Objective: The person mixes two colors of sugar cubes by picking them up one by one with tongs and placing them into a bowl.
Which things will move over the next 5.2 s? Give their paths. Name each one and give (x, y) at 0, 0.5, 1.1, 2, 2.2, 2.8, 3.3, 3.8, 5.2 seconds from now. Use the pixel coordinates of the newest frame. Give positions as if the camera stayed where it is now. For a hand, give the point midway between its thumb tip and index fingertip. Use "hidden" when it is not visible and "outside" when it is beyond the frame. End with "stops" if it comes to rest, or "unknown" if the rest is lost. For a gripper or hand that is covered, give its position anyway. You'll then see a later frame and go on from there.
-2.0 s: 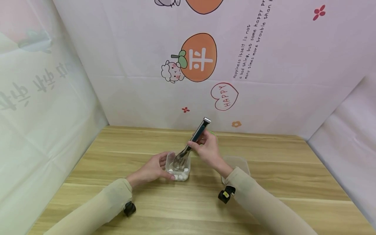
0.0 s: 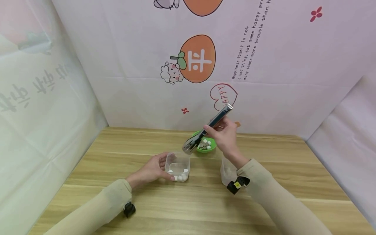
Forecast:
metal tongs with dark teal grips: (208, 128) (219, 122) (217, 121) (218, 122) (218, 124) (211, 129) (199, 136) (188, 144) (189, 144)
white sugar cube: (186, 149) (200, 140) (198, 145) (198, 145) hidden hidden hidden hidden hidden
right hand: (211, 124) (222, 116) (221, 117) (222, 116) (222, 118) (213, 125) (201, 134) (188, 143) (189, 142)

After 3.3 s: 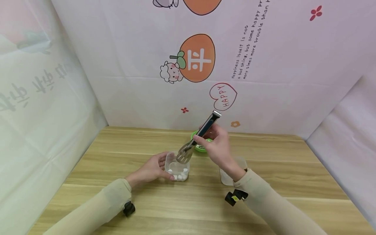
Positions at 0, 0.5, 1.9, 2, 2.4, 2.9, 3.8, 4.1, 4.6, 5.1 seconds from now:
metal tongs with dark teal grips: (199, 136) (188, 143) (188, 143) (189, 143) (185, 145) (185, 145) (201, 132) (212, 124) (220, 122) (220, 123)
white sugar cube: (170, 172) (170, 172) hidden hidden hidden (176, 168) (182, 154) (192, 144) (202, 144) (201, 144)
right hand: (200, 133) (188, 142) (189, 141) (190, 141) (187, 143) (186, 143) (203, 128) (215, 120) (222, 116) (222, 120)

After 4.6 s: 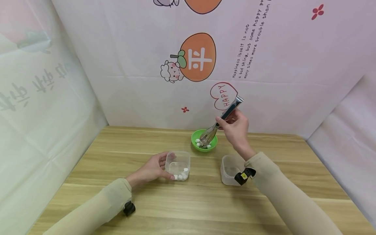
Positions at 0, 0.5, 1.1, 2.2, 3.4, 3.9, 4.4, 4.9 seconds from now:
metal tongs with dark teal grips: (220, 121) (221, 123) (217, 123) (185, 143) (183, 145) (186, 145) (187, 144) (192, 138)
white sugar cube: (186, 169) (186, 169) (186, 169) (186, 169) hidden hidden (181, 167) (179, 160)
right hand: (223, 115) (223, 119) (220, 119) (186, 142) (183, 144) (187, 143) (188, 143) (193, 136)

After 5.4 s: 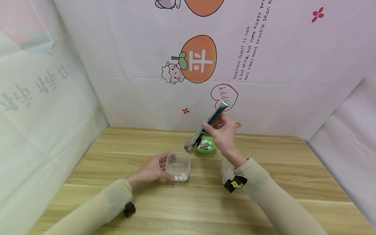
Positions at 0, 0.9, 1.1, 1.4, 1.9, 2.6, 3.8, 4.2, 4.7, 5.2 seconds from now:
metal tongs with dark teal grips: (206, 127) (224, 122) (224, 122) (225, 121) (215, 123) (190, 138) (184, 144) (187, 142) (187, 145) (189, 145)
white sugar cube: (188, 149) (207, 143) (206, 148) (206, 148) hidden hidden hidden hidden hidden hidden
right hand: (209, 123) (227, 116) (227, 117) (227, 117) (218, 119) (190, 138) (184, 143) (187, 141) (188, 144) (190, 142)

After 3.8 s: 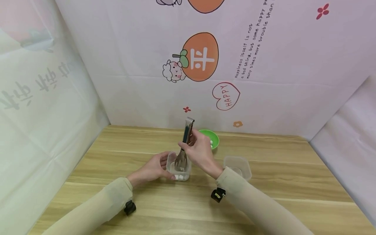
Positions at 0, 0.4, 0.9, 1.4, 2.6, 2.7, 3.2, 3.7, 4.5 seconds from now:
metal tongs with dark teal grips: (185, 144) (187, 142) (188, 145) (189, 144) (212, 123) (215, 121) (220, 120) (222, 121) (203, 127)
white sugar cube: hidden hidden hidden (182, 168) (194, 146) (197, 143) (204, 142) (204, 146) hidden
right hand: (185, 142) (188, 140) (188, 143) (191, 141) (215, 119) (217, 117) (223, 115) (224, 117) (205, 125)

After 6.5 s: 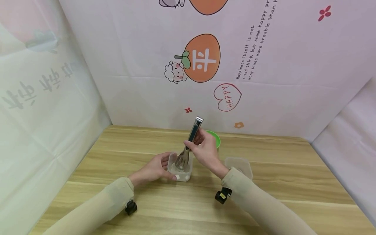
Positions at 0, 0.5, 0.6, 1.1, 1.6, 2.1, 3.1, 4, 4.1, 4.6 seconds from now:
metal tongs with dark teal grips: (190, 143) (189, 145) (189, 145) (190, 145) (193, 140) (204, 127) (225, 121) (224, 122) (222, 122) (201, 131)
white sugar cube: hidden hidden hidden (184, 169) (182, 163) (189, 151) (206, 147) (206, 147) hidden hidden
right hand: (191, 140) (191, 143) (191, 143) (191, 143) (195, 137) (206, 124) (227, 117) (227, 117) (224, 118) (203, 128)

